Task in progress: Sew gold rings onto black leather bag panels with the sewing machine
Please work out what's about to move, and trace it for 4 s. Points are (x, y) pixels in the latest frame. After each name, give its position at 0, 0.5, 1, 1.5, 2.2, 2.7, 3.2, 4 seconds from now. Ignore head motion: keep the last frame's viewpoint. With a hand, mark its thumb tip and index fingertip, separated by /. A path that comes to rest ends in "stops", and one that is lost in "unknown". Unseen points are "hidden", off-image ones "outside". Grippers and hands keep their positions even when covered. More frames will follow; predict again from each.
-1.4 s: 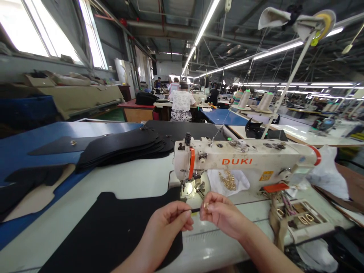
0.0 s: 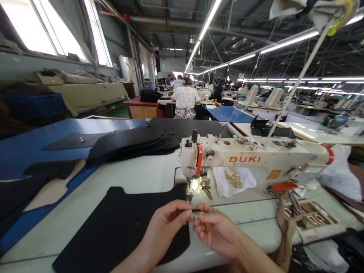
small gold ring: (195, 217) (192, 214) (195, 211) (183, 218) (187, 221) (181, 220) (179, 218) (184, 214)
short black leather strip: (196, 210) (193, 207) (191, 211) (187, 216) (182, 221) (184, 222) (182, 221) (184, 217)
left hand: (193, 213)/(194, 213) (192, 211)/(190, 211) (191, 213)/(189, 215) (188, 217)/(181, 218) unknown
right hand: (198, 218)/(197, 213) (195, 214)/(195, 215) (199, 213)/(198, 214) (191, 218)/(188, 214) (186, 221)/(188, 219) (181, 233)/(183, 221) (187, 222)/(184, 224) (186, 219)/(185, 215)

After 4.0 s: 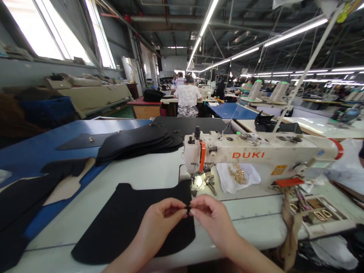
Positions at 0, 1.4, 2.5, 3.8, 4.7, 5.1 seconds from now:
black leather bag panel: (134, 220) (137, 218) (137, 225) (141, 222) stops
short black leather strip: (189, 210) (194, 203) (190, 194) hidden hidden hidden
left hand: (188, 212)/(185, 209) (184, 196)/(186, 186) (188, 193)/(190, 197) (189, 194)/(189, 200) (190, 193)/(190, 197) (190, 193)/(191, 197)
right hand: (191, 213)/(190, 208) (197, 208)/(197, 210) (191, 194)/(190, 196) (191, 255)/(189, 223) (192, 217)/(188, 213) (192, 216)/(188, 212)

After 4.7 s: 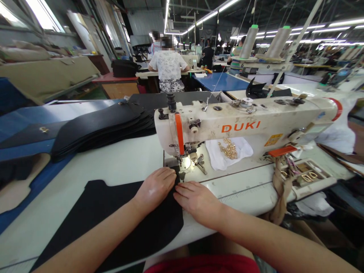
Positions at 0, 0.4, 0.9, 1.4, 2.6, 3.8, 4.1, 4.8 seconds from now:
black leather bag panel: (117, 221) (117, 220) (115, 220) (114, 222) (126, 202) (124, 207) (122, 208) (122, 209)
left hand: (175, 179)/(176, 182) (175, 179)/(177, 182) (175, 178)/(176, 182) (175, 179)/(179, 179) (178, 171)/(183, 167) (176, 175)/(183, 170) stops
right hand: (179, 203)/(175, 199) (178, 203)/(175, 198) (178, 203)/(174, 198) (179, 192)/(176, 185) (184, 176)/(182, 175) (183, 180)/(180, 178) (189, 164)/(186, 164) (188, 158)/(187, 159)

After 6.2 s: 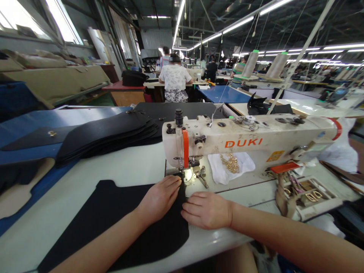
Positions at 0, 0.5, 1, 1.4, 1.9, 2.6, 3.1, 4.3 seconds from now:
black leather bag panel: (121, 223) (122, 217) (128, 206) (131, 202) (130, 205) (129, 209) stops
left hand: (177, 189)/(184, 184) (178, 187)/(183, 182) (179, 183)/(184, 179) (178, 181)/(184, 178) stops
right hand: (187, 216)/(184, 214) (185, 193)/(184, 192) (185, 189)/(184, 188) stops

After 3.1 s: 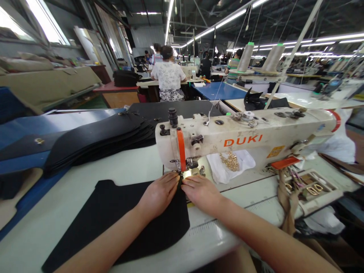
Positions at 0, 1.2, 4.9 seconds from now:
right hand: (184, 191)/(184, 192) (184, 190)/(184, 190) outside/(150, 257)

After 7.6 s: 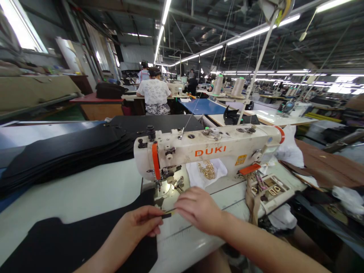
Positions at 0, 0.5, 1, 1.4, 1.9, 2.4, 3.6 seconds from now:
small gold ring: hidden hidden hidden (192, 186) (175, 208) (166, 216) (149, 234)
short black leather strip: (166, 215) (153, 226) (154, 222) (155, 218) (156, 223) (155, 220) (155, 233)
left hand: (165, 219)/(164, 217) (151, 231)/(151, 230) (146, 228)/(146, 225) (150, 228)/(152, 221) (150, 231)/(155, 229) (149, 230)/(153, 225) (150, 238)/(147, 237)
right hand: (180, 202)/(178, 204) (194, 157)/(192, 158) (200, 168)/(198, 172) (191, 187)/(190, 186) (178, 209)/(176, 210) (167, 219)/(168, 213) (151, 234)/(151, 231)

